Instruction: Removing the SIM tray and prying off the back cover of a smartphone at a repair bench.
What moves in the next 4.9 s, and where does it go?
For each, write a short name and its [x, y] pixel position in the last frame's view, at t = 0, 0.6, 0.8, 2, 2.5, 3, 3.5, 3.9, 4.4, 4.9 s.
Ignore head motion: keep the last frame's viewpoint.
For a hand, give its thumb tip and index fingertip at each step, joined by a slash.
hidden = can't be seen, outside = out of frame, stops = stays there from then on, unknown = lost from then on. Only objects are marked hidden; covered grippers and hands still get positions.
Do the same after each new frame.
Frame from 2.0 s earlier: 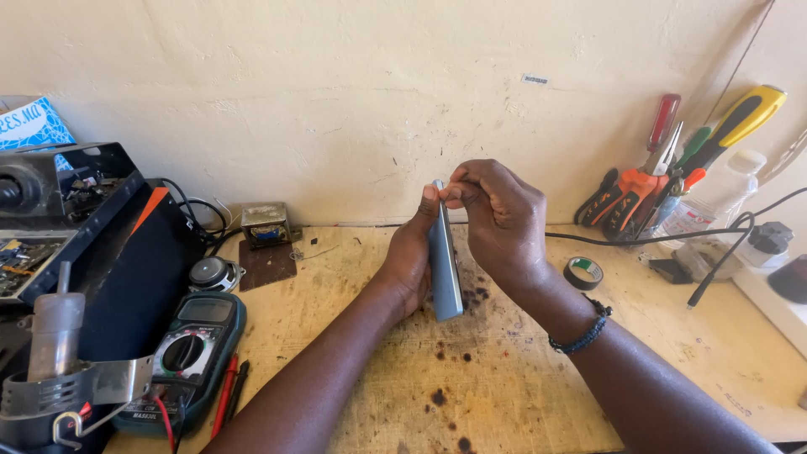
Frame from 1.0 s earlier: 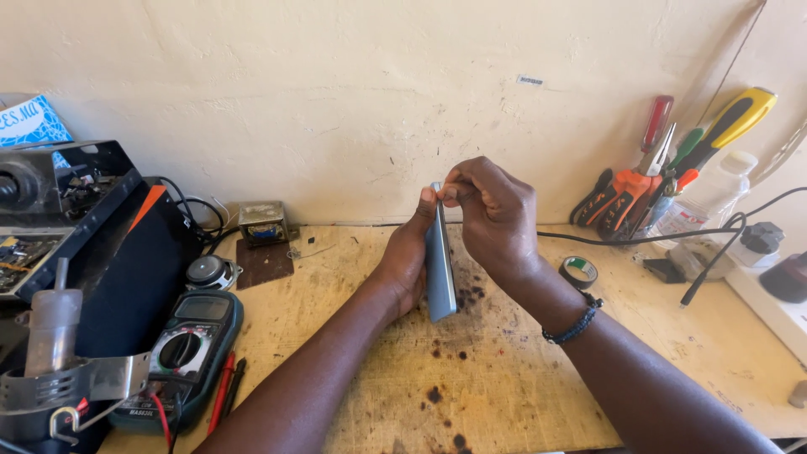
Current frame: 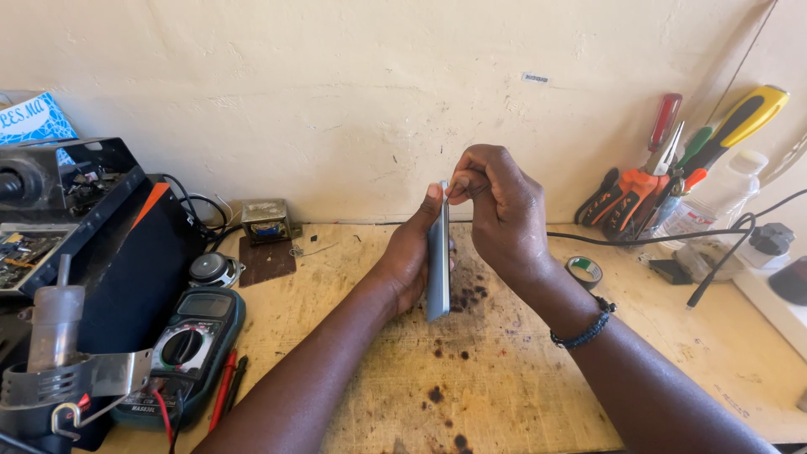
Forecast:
light blue smartphone: [439, 255] [438, 255] [438, 255] [434, 255] [433, 257] [434, 259] [434, 261] [434, 254] [436, 255] [426, 244]
long thin metal needle: hidden hidden hidden hidden hidden hidden hidden [479, 183] [478, 179] [489, 243]
right hand: [462, 168]/[456, 172] [458, 174]/[454, 181] [458, 175]/[452, 184] [464, 171]/[457, 183] [464, 174]/[461, 179] [460, 181]/[453, 189] [460, 181]/[455, 192] [493, 156]/[495, 152] [495, 156]/[498, 147] [484, 231]/[472, 219]

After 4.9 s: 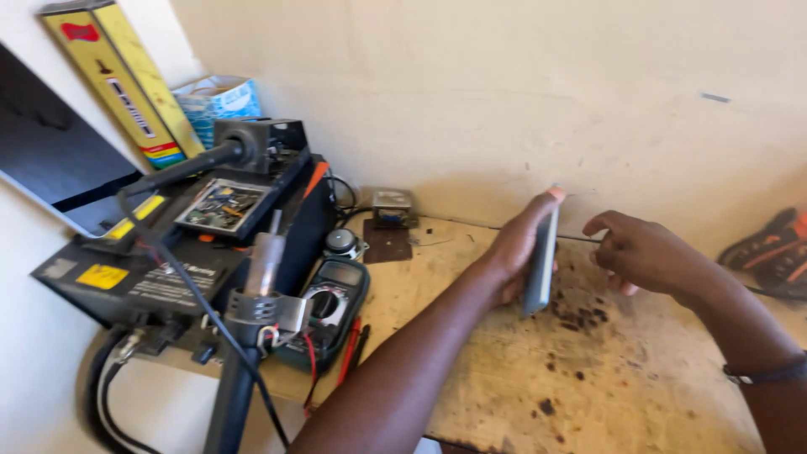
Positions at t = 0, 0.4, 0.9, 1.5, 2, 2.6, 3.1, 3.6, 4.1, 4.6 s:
light blue smartphone: [542, 256] [528, 253] [537, 242] [537, 269] [552, 273] [558, 279] [556, 279] [557, 281] [558, 286] [554, 289]
short thin wire pin: hidden hidden hidden [404, 191] [617, 207] [605, 221] [604, 222] [603, 223] [597, 225] [594, 227]
left hand: [558, 192]/[559, 235] [544, 191]/[550, 227] [561, 200]/[547, 245] [563, 207]/[547, 247] [592, 244]/[561, 229] [597, 250]/[562, 209] [595, 262]/[566, 214] [602, 259]/[565, 213] [602, 260]/[567, 224] [601, 260]/[566, 229]
right hand: [602, 254]/[585, 239] [600, 211]/[585, 212] [351, 240]/[355, 236] [436, 198]/[398, 193] [621, 211]/[615, 206] [613, 220]/[609, 212] [613, 217]/[613, 209] [612, 218]/[609, 217] [603, 222]/[611, 213] [597, 226]/[605, 218]

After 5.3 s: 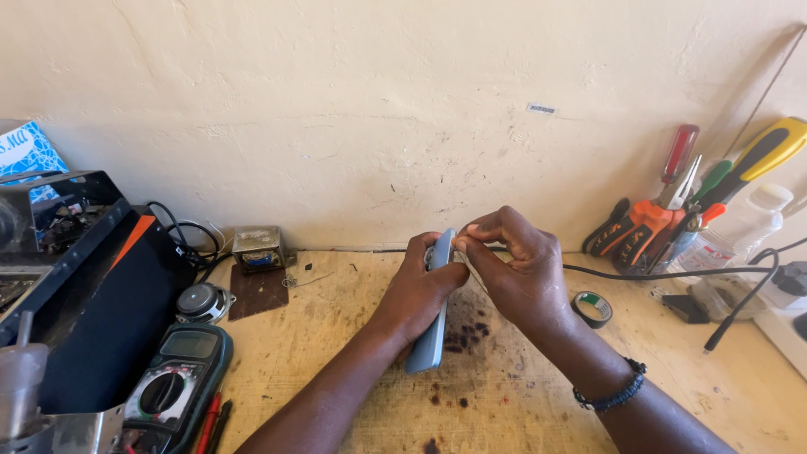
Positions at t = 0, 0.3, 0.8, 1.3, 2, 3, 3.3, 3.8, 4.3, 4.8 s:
light blue smartphone: [434, 305] [433, 303] [431, 305] [427, 303] [424, 303] [419, 306] [420, 307] [429, 317] [429, 315] [431, 289]
short thin wire pin: [456, 240] [463, 235] [464, 233] [462, 236] [462, 236] [459, 245] [458, 245] [472, 252] [478, 248] [493, 205]
left hand: [470, 274]/[443, 242] [472, 268]/[445, 240] [476, 279]/[450, 245] [475, 276]/[451, 245] [469, 270]/[451, 239] [468, 275]/[452, 249] [469, 271]/[453, 248] [493, 293]/[463, 254] [478, 293]/[466, 248] [469, 259]/[443, 205]
right hand: [460, 239]/[469, 233] [471, 230]/[479, 217] [471, 225]/[480, 212] [473, 228]/[481, 223] [470, 231]/[476, 223] [460, 236]/[465, 234] [459, 238]/[465, 239] [468, 246]/[467, 228] [480, 236]/[477, 210] [482, 221]/[495, 186]

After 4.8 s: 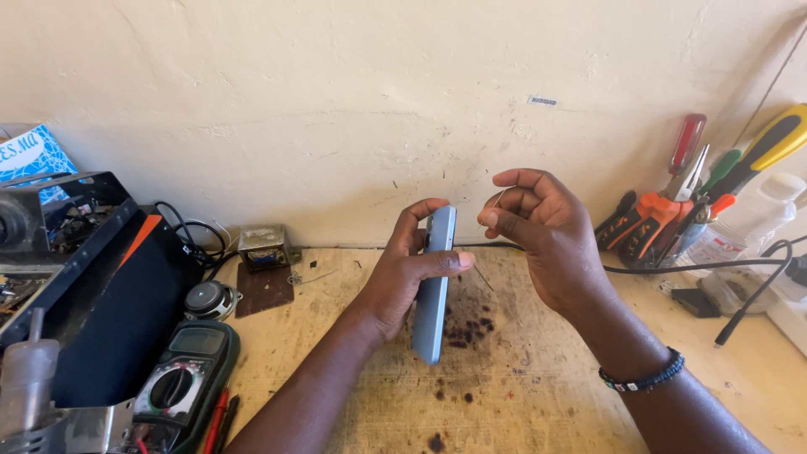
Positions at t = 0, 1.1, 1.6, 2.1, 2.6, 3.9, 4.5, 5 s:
short thin wire pin: [496, 202] [435, 223] [437, 224] [444, 225] [449, 218] stops
left hand: [471, 256]/[446, 202] [410, 206]/[426, 202] [417, 208]/[431, 204] [423, 207]/[433, 200] [424, 211]/[436, 201] [414, 205]/[426, 200] [415, 203]/[427, 199] [424, 211]/[429, 205]
right hand: [485, 218]/[498, 183] [448, 211]/[446, 208] [451, 212]/[449, 212] [452, 213]/[445, 222] [459, 213]/[459, 212] [453, 212]/[446, 211] [453, 208]/[448, 205] [458, 205]/[454, 206]

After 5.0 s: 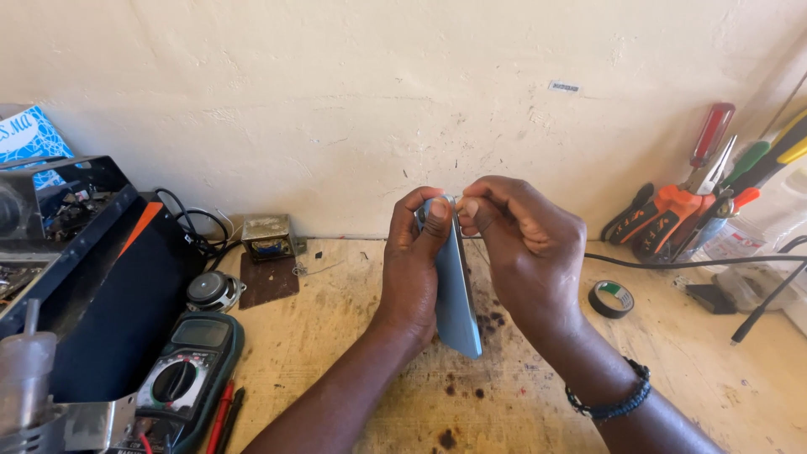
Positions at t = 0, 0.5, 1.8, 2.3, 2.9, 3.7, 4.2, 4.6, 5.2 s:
light blue smartphone: [455, 280] [455, 278] [460, 281] [461, 281] [460, 281] [461, 285] [461, 285] [460, 287] [439, 273]
short thin wire pin: [456, 208] [455, 205] [463, 208] [462, 209] [461, 209] [469, 209] [479, 198] [482, 193] [513, 237]
left hand: [435, 201]/[438, 194] [436, 197]/[435, 189] [435, 197]/[443, 192] [437, 198]/[443, 194] [434, 199]/[442, 194] [442, 203]/[444, 196] [445, 204]/[448, 197] [449, 202]/[455, 198] [428, 194]/[445, 206]
right hand: [472, 194]/[468, 196] [475, 188]/[462, 190] [481, 196]/[487, 194] [476, 197]/[483, 195] [479, 196]/[485, 195] [479, 200]/[491, 196] [486, 192]/[500, 187] [484, 197]/[488, 194] [517, 252]/[507, 234]

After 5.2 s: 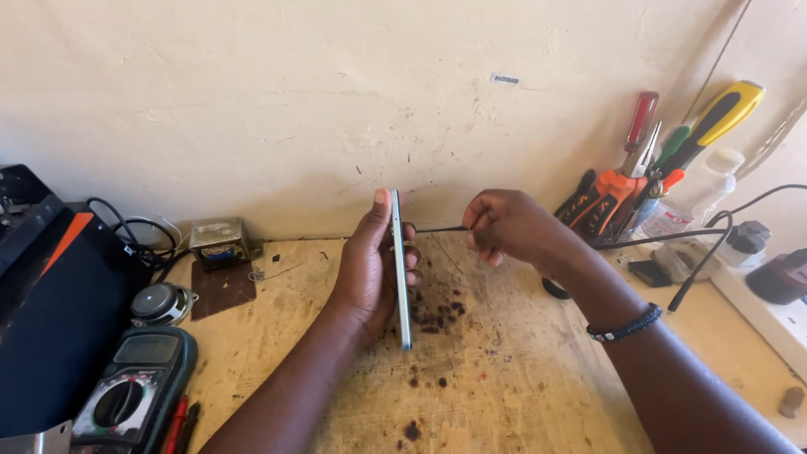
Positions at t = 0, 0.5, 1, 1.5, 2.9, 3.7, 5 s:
light blue smartphone: [400, 270] [397, 269] [394, 268] [396, 267] [395, 238] [382, 258] [390, 269]
long thin metal needle: [445, 253] [445, 253] [445, 253] [445, 253] [445, 253] hidden [434, 198]
short thin wire pin: [472, 230] [466, 243] [469, 264] hidden hidden hidden hidden
left hand: [383, 192]/[403, 202] [376, 188]/[404, 211] [378, 189]/[406, 213] [378, 189]/[406, 212] [374, 182]/[404, 214] [362, 181]/[392, 209] [376, 187]/[409, 219]
right hand: [476, 244]/[466, 227] [471, 255]/[459, 251] [454, 237]/[456, 244] [464, 264]/[475, 262] [144, 259]/[158, 245] [438, 246]/[443, 250] [444, 185]/[432, 178]

